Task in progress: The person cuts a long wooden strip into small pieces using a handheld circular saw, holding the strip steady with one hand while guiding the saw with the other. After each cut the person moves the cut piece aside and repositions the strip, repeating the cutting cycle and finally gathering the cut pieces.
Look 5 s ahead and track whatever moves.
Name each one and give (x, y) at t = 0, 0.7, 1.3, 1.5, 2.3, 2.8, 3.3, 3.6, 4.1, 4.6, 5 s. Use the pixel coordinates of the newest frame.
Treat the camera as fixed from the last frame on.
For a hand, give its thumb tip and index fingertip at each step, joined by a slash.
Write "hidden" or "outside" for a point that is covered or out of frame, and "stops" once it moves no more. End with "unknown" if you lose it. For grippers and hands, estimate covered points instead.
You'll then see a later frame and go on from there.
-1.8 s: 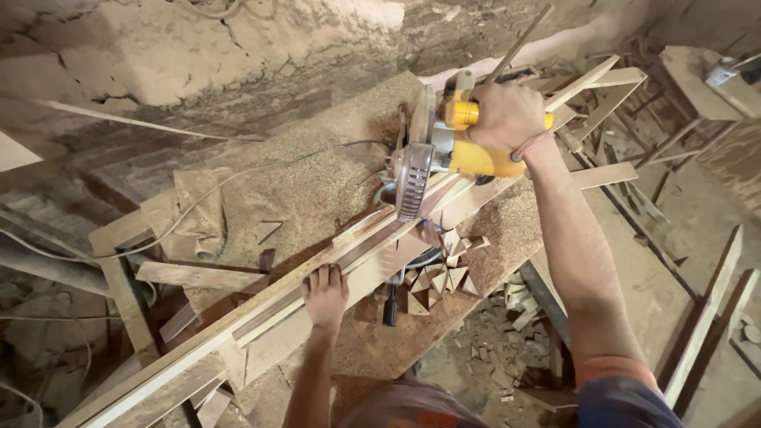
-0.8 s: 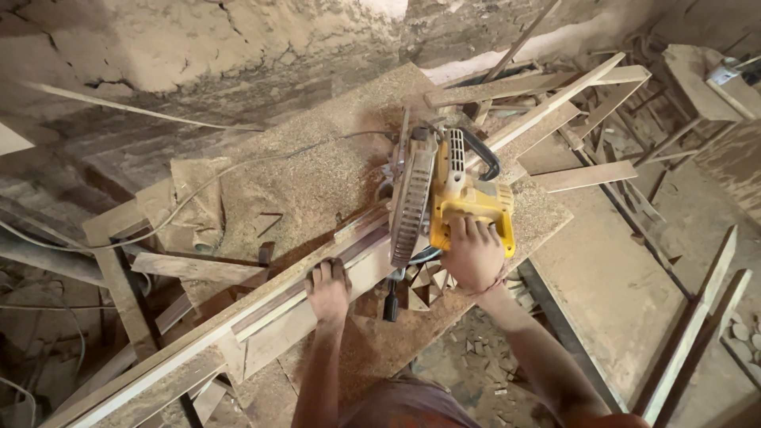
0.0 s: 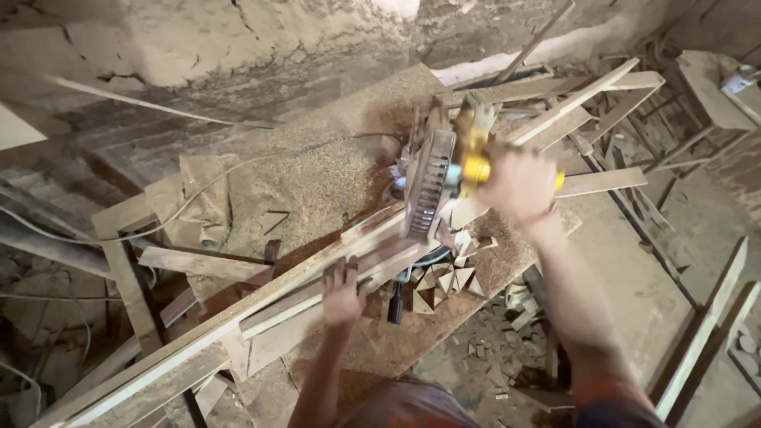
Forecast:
yellow miter saw: (461, 172) (471, 147) (471, 146) (470, 147) (456, 197) (455, 204) (457, 189) (471, 155) (471, 144) stops
narrow reddish wooden strip: (335, 285) (337, 282) (336, 269) (340, 268) (341, 267) (343, 266) (343, 265) (353, 276) (354, 281) (340, 268) (344, 262)
left hand: (366, 279)/(353, 256) (353, 245)/(346, 240) (344, 271)/(331, 267) (351, 267)/(338, 261) (351, 271)/(339, 265) (353, 268)/(342, 258) (352, 266)/(343, 254) (368, 267)/(358, 260) (355, 268)/(350, 242) (335, 282)/(300, 272) (315, 288)/(287, 286)
right hand: (478, 172)/(484, 157) (493, 124)/(499, 107) (492, 125)/(499, 108) (481, 131)/(498, 113) (461, 224)/(467, 221) (460, 251)/(463, 234) (469, 217)/(466, 209) (472, 147)/(493, 126) (496, 122)/(501, 102) (485, 122)/(501, 107) (489, 122)/(500, 108)

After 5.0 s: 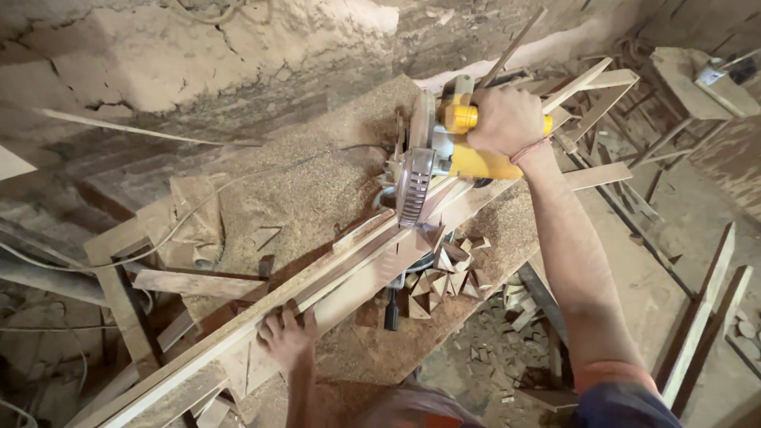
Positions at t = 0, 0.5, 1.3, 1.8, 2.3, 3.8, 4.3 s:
yellow miter saw: (454, 151) (452, 150) (443, 189) (439, 206) (435, 215) (448, 150) (446, 165)
narrow reddish wooden strip: (339, 273) (344, 272) (343, 272) (342, 272) (339, 274) (349, 267) (353, 265)
left hand: (312, 301)/(284, 300) (322, 289)/(301, 293) (323, 290)/(297, 287) (322, 295)/(301, 289) (320, 292)/(301, 287) (321, 298)/(304, 293) (326, 290)/(312, 288)
right hand: (469, 127)/(479, 113) (459, 138)/(466, 108) (450, 208)/(455, 201) (449, 247)/(446, 229) (444, 251)/(439, 233) (469, 130)/(471, 112) (455, 152)/(462, 135)

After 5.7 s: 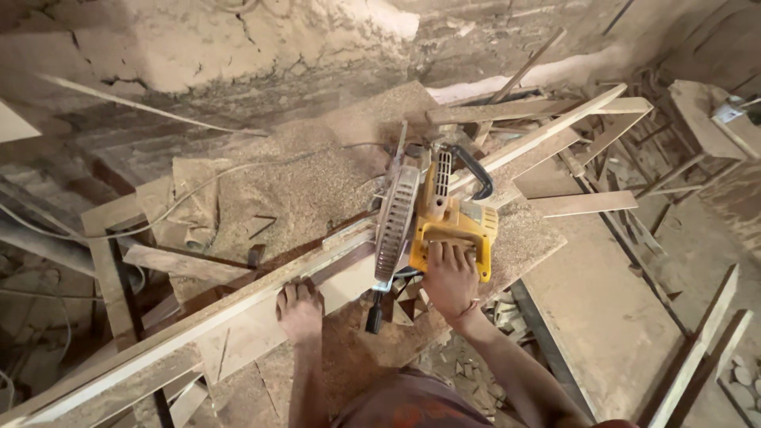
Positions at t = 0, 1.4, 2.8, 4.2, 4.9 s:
yellow miter saw: (432, 220) (446, 150) (435, 203) (447, 159) (446, 158)
narrow reddish wooden strip: (342, 264) (346, 262) (348, 256) (364, 279) (351, 265)
left hand: (316, 284)/(303, 280) (306, 284)/(284, 281) (333, 276)/(314, 268) (359, 299)/(334, 277) (332, 286)/(315, 268)
right hand: (436, 263)/(433, 246) (471, 129)/(468, 108) (434, 237)/(443, 218) (465, 143)/(469, 123) (459, 147)/(477, 134)

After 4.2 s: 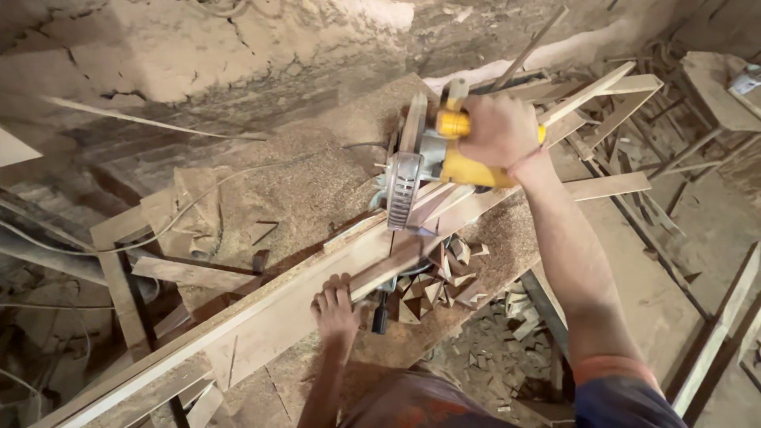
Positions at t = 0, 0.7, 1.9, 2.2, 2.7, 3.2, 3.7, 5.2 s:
yellow miter saw: (445, 155) (444, 154) (439, 201) (436, 208) (435, 215) (441, 172) (444, 155) (440, 196)
narrow reddish wooden strip: (370, 278) (356, 265) (359, 258) (359, 257) (358, 259) (369, 263) (385, 280) (368, 259)
left hand: (367, 298)/(340, 278) (338, 287)/(321, 270) (343, 274)/(330, 263) (340, 273)/(330, 264) (340, 273)/(329, 264) (365, 282)/(342, 264) (369, 308)/(358, 289) (357, 267)/(346, 256)
right hand: (462, 138)/(466, 117) (456, 142)/(474, 128) (444, 241)/(446, 215) (442, 254)/(440, 228) (442, 264)/(438, 246) (453, 172)/(460, 154) (457, 149)/(461, 122) (461, 214)/(454, 203)

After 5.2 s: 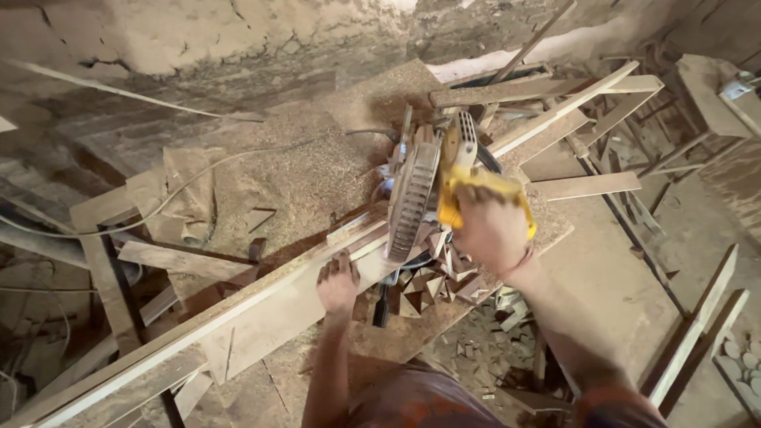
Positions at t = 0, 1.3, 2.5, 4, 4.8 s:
yellow miter saw: (448, 190) (453, 170) (458, 139) (457, 142) (459, 148)
narrow reddish wooden strip: (366, 250) (373, 243) (396, 258) (345, 257) (379, 237)
left hand: (355, 257)/(344, 246) (364, 260)/(353, 244) (386, 280)/(376, 263) (334, 270)/(316, 261) (362, 246)/(352, 238)
right hand: (469, 209)/(462, 198) (467, 169)/(473, 153) (475, 128)/(474, 99) (476, 130)/(475, 101) (472, 141)/(472, 108)

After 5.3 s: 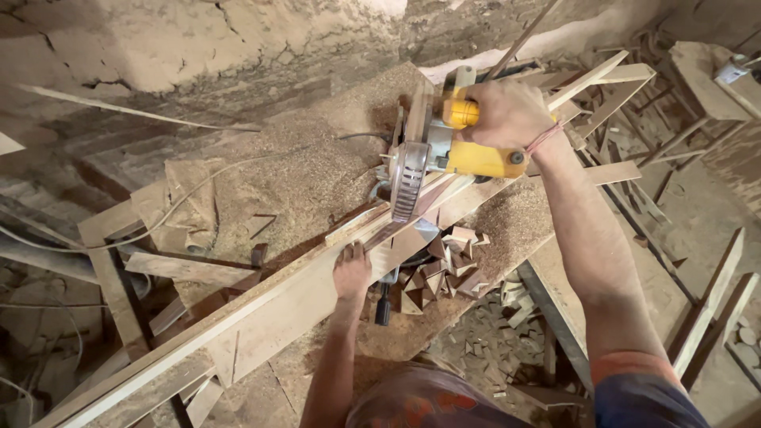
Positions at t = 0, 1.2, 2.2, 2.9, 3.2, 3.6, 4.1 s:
yellow miter saw: (449, 145) (439, 199) (454, 152) stops
left hand: (368, 246)/(358, 234) (364, 250)/(361, 233) (378, 250)/(370, 235) (364, 258)/(354, 239) (367, 243)/(361, 231) (384, 242)/(372, 224) (346, 246)/(375, 230)
right hand: (461, 139)/(467, 111) (449, 248)/(447, 225) (461, 145)/(477, 123) (469, 128)/(467, 98) (471, 129)/(469, 103) (471, 131)/(470, 108) (475, 131)/(484, 113)

